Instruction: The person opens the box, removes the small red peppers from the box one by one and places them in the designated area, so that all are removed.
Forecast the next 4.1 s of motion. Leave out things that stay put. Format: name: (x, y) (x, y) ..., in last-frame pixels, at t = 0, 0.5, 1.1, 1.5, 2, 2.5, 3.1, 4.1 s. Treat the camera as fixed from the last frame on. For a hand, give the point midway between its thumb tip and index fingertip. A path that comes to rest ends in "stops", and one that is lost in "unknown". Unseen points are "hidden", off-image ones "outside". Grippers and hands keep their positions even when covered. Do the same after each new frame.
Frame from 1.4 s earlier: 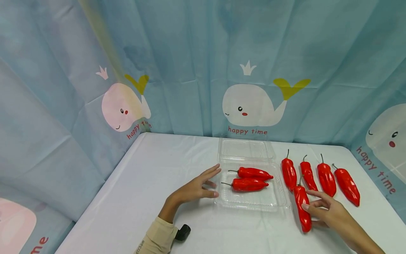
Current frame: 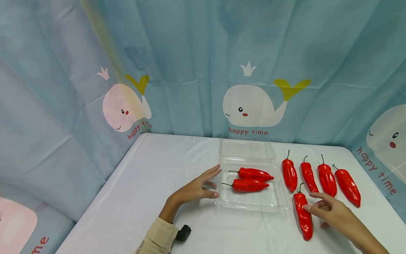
right hand: (306, 204) (303, 191) (290, 183) (276, 183) (262, 182) (254, 182) (248, 184) (243, 191)

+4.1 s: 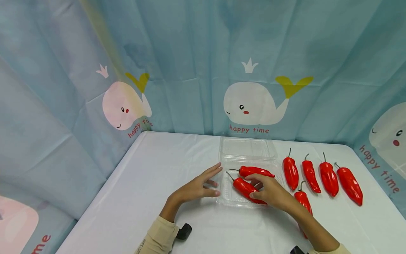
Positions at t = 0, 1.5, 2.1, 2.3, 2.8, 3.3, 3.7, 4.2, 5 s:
red pepper: (248, 190) (269, 180) (288, 185) (293, 188) (309, 195) (320, 201) (324, 206) (328, 213) (330, 220)
right hand: (244, 190) (268, 174) (288, 178) (294, 181) (311, 186) (321, 194) (324, 201) (329, 209) (332, 218)

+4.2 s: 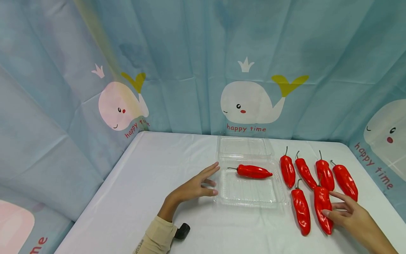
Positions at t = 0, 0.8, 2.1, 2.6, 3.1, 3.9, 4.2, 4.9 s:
right hand: (325, 206) (329, 215) (318, 183) (300, 177) (280, 174) (262, 168) (255, 169) (247, 172)

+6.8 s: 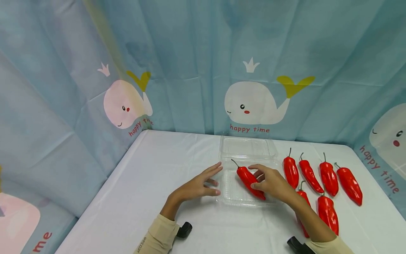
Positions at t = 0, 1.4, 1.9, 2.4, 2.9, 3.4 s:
red pepper: (251, 183) (279, 179) (296, 185) (313, 192) (328, 200) (343, 208)
right hand: (247, 179) (279, 171) (297, 178) (317, 184) (332, 193) (346, 204)

